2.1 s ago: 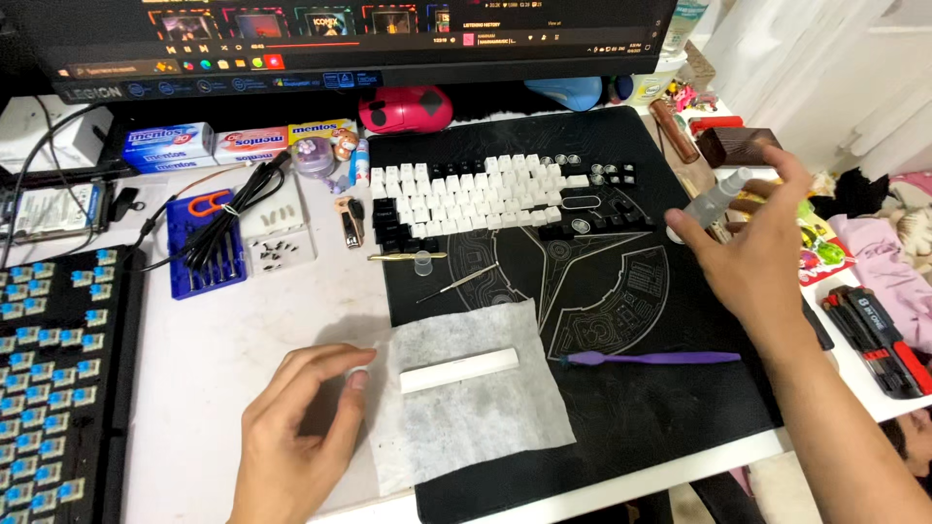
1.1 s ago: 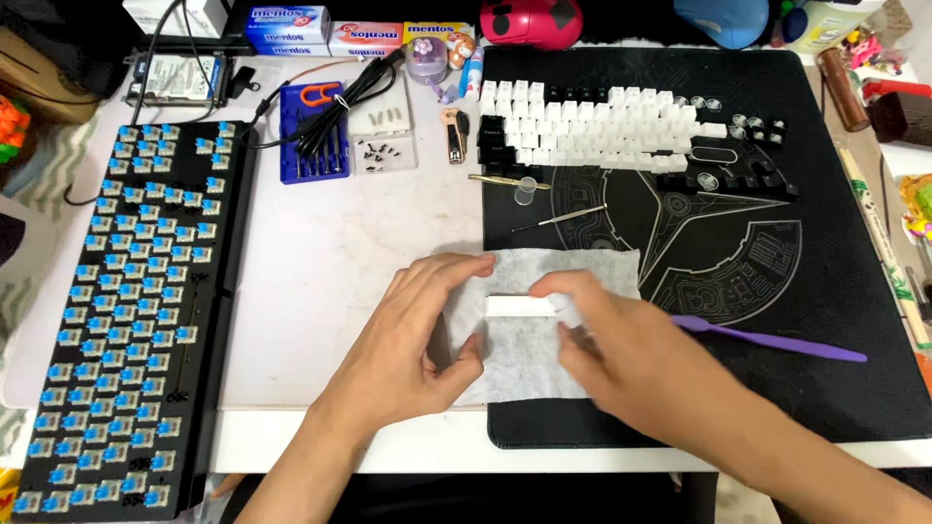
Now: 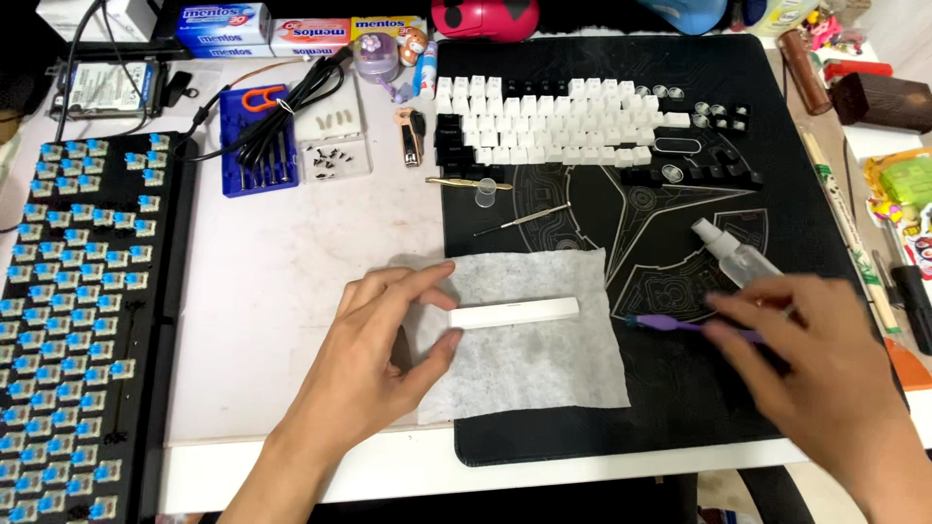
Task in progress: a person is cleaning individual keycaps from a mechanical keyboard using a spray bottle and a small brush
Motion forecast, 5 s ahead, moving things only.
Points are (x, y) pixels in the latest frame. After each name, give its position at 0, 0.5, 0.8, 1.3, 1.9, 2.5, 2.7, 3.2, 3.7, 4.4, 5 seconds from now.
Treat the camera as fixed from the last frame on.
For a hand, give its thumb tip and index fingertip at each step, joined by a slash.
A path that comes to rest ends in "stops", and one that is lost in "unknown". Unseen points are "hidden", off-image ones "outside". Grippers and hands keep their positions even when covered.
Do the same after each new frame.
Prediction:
purple toothbrush: (696, 326) (593, 387) (600, 336) (586, 333) (587, 328) (606, 338) (594, 343) (538, 398) (601, 310) (577, 331) (602, 311)
white spacebar keycap: (514, 313) (517, 323) (515, 327) (513, 327) (515, 329) (526, 337) (524, 335) (522, 327) (506, 321) stops
left hand: (458, 341)/(452, 271) (487, 382)/(440, 316) (481, 383)/(440, 352) (482, 383)/(442, 319) (483, 383)/(444, 323) (495, 380)/(484, 362) (491, 381)/(478, 345) (489, 382)/(463, 326) (480, 366)/(437, 288) (467, 347)/(440, 285) (467, 352)/(448, 295)
right hand: (713, 333)/(711, 294) (603, 413)/(596, 392) (615, 361)/(608, 350) (599, 372)/(589, 354) (604, 358)/(593, 348) (624, 371)/(614, 346) (614, 378)/(601, 358) (562, 419)/(548, 413) (610, 331)/(610, 311) (592, 359)/(582, 342) (560, 398)/(545, 381)

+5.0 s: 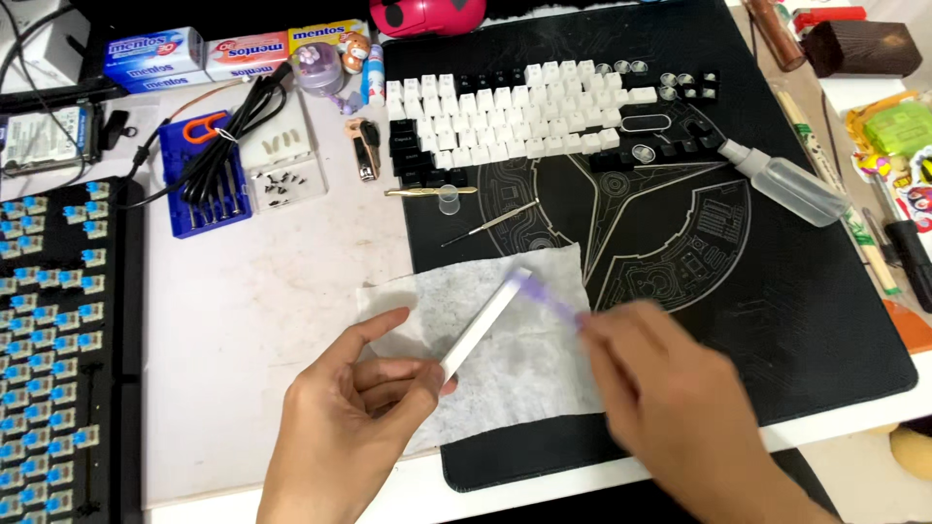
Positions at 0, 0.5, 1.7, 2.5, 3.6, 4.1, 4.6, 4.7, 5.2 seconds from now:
purple toothbrush: (574, 316) (511, 376) (582, 357) (489, 405) (494, 395) (544, 376) (545, 359) (540, 358) (542, 351)
white spacebar keycap: (484, 323) (477, 315) (430, 365) (368, 320) (386, 343) (419, 365) (429, 370) (433, 369) (468, 346)
left hand: (438, 375)/(416, 313) (429, 382)/(422, 325) (428, 371)/(390, 327) (332, 274)/(322, 268) (305, 328)/(332, 277) (374, 414)/(348, 353) (412, 401)/(400, 363) (422, 398)/(410, 359) (429, 393)/(425, 361)
right hand: (539, 415)/(522, 397) (536, 402)/(521, 380) (602, 372)/(596, 363) (512, 408)/(502, 400) (471, 405)/(470, 378) (531, 370)/(503, 341) (521, 375)/(504, 341) (523, 374)/(501, 340) (546, 360)/(525, 348)

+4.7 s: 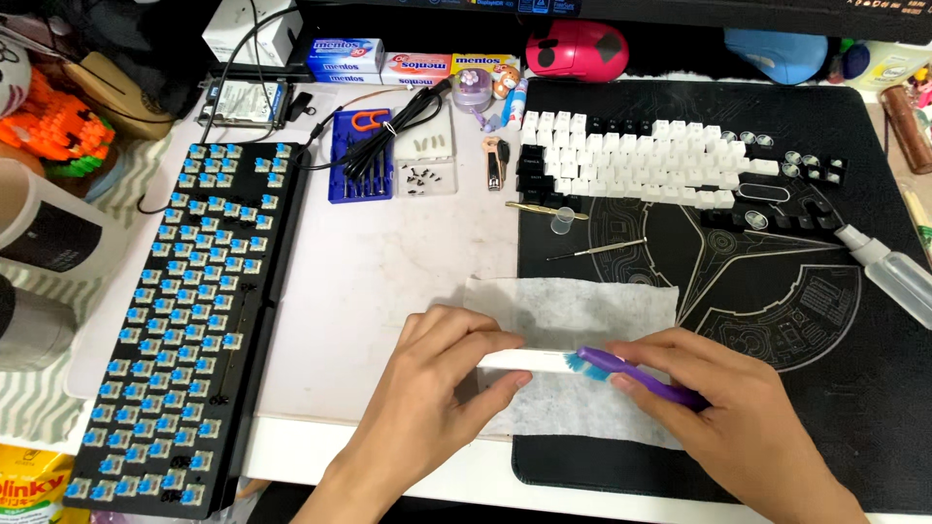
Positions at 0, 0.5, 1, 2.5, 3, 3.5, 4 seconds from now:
purple toothbrush: (638, 377) (634, 378) (624, 399) (680, 301) (656, 307) (676, 305) (718, 307)
white spacebar keycap: (539, 361) (568, 353) (573, 359) (576, 359) (558, 345) (434, 253) (435, 230)
left hand: (527, 382)/(524, 345) (531, 380)/(534, 353) (538, 374)/(545, 358) (517, 365)/(537, 330) (518, 361)/(523, 327) (393, 271)/(391, 238) (399, 238)/(397, 202)
right hand: (619, 388)/(602, 353) (635, 385)/(618, 368) (651, 397)/(609, 368) (649, 331)/(613, 332) (634, 331)/(599, 328) (651, 339)/(632, 319) (709, 340)/(686, 313)

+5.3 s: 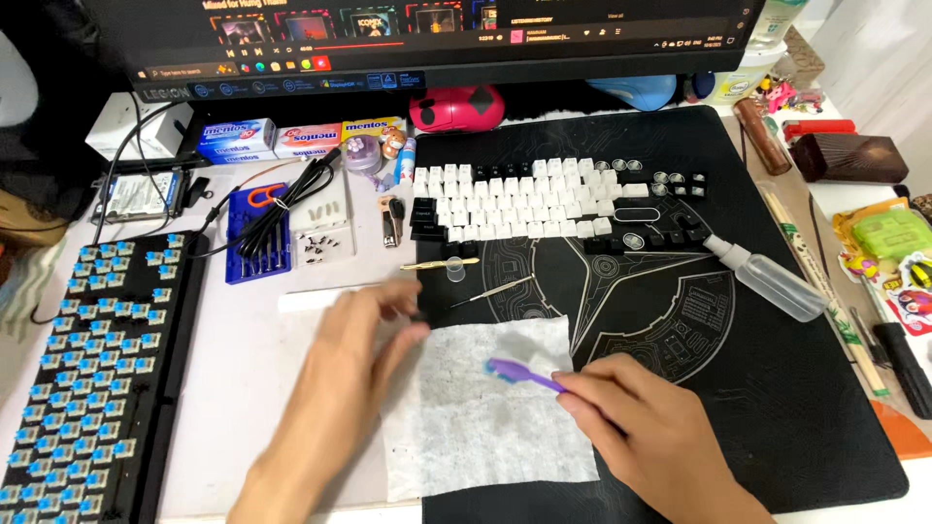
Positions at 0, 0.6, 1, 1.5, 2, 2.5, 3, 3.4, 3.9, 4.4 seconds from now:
clear spray bottle: (772, 282) (772, 282) (712, 295) (488, 461) (602, 356) (650, 325) (700, 286) stops
purple toothbrush: (553, 384) (570, 403) (570, 403) (570, 403) (570, 403) (570, 403) (503, 405) (499, 415) (501, 397) (495, 390)
black keycap: (418, 316) (449, 400) (444, 416) stops
left hand: (422, 337)/(412, 297) (442, 424)/(435, 369) (440, 448)/(428, 379) (424, 456)/(418, 387) (424, 454)/(420, 387) (425, 447)/(418, 381) (421, 440)/(411, 410) (416, 446)/(409, 416) (421, 440)/(407, 412) (417, 439)/(407, 398)
right hand: (568, 398)/(557, 378) (656, 330)/(661, 303) (706, 316)/(704, 262) (466, 478)/(442, 418) (566, 394)/(590, 313) (608, 366)/(601, 323) (497, 421)/(486, 401) (491, 425)/(483, 413) (493, 412)/(487, 399) (489, 404)/(477, 394)

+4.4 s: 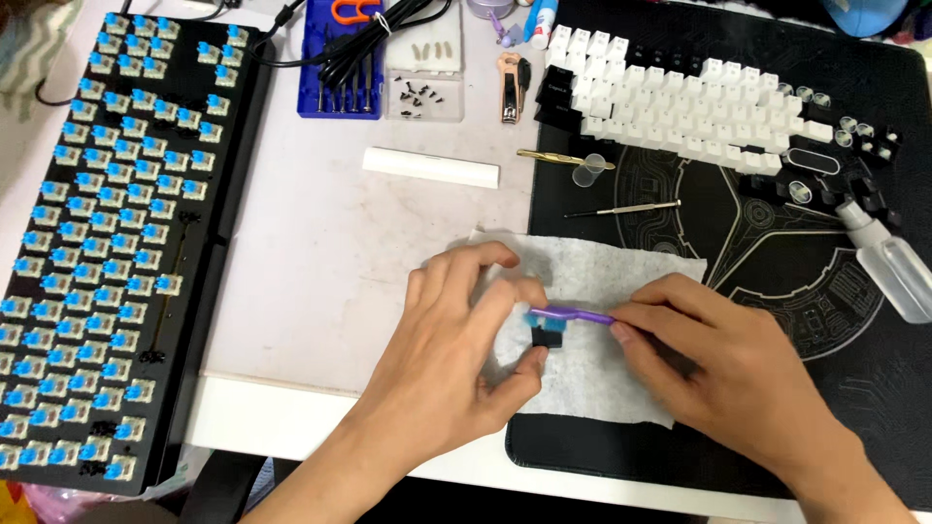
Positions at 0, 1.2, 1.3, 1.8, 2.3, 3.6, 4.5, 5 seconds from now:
purple toothbrush: (609, 319) (630, 313) (613, 330) (619, 296) (613, 311) (665, 360) (652, 316) (655, 316)
black keycap: (546, 336) (552, 335) (549, 337) (545, 336) (547, 330) (549, 335) (421, 203) (421, 203)
left hand: (537, 355)/(536, 307) (485, 330)/(540, 350) (461, 335)/(541, 348) (458, 328)/(539, 347) (441, 346)/(536, 347) (557, 355)/(544, 338) (400, 280)/(384, 250) (547, 515)/(501, 444)
right hand: (619, 335)/(603, 320) (659, 299)/(629, 298) (641, 307)/(600, 324) (650, 274)/(615, 285) (656, 296)/(606, 312) (687, 402)/(676, 373) (672, 344)/(663, 328) (673, 340)/(665, 333)

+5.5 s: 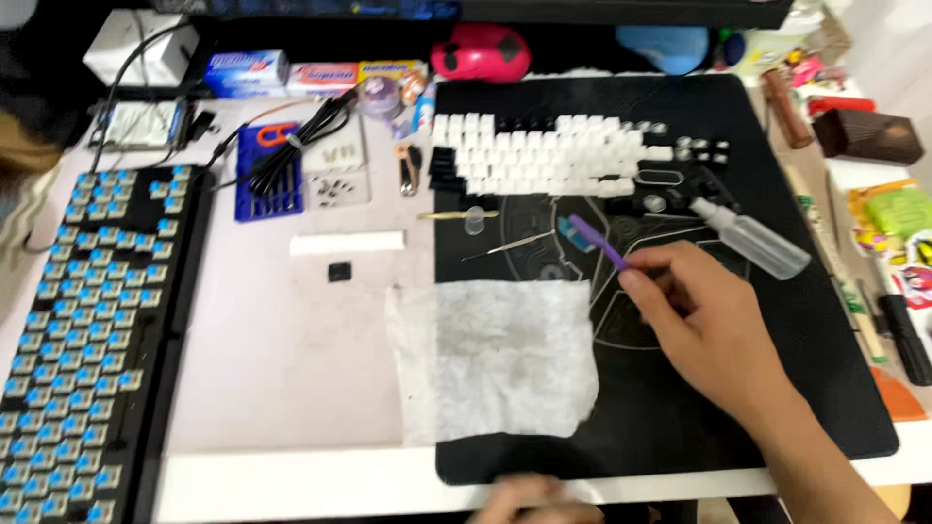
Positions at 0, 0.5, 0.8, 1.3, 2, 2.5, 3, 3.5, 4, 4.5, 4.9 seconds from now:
clear spray bottle: (756, 242) (756, 242) (756, 242) (756, 242) (756, 242) (756, 242) (756, 242) (756, 242) (728, 235) (590, 364) (588, 356)
purple toothbrush: (617, 262) (578, 194) (471, 188) (442, 188) (533, 241) (610, 342) (712, 324) (695, 313) (681, 327) stops
right hand: (623, 284)/(622, 270) (549, 217)/(546, 223) (469, 208)/(466, 203) (461, 217)/(464, 204) (536, 268)/(535, 258) (590, 359)/(587, 342) (698, 333)/(702, 321) (706, 311)/(709, 277) (707, 258)/(713, 193) (567, 378)/(531, 326) (571, 373)/(547, 315)

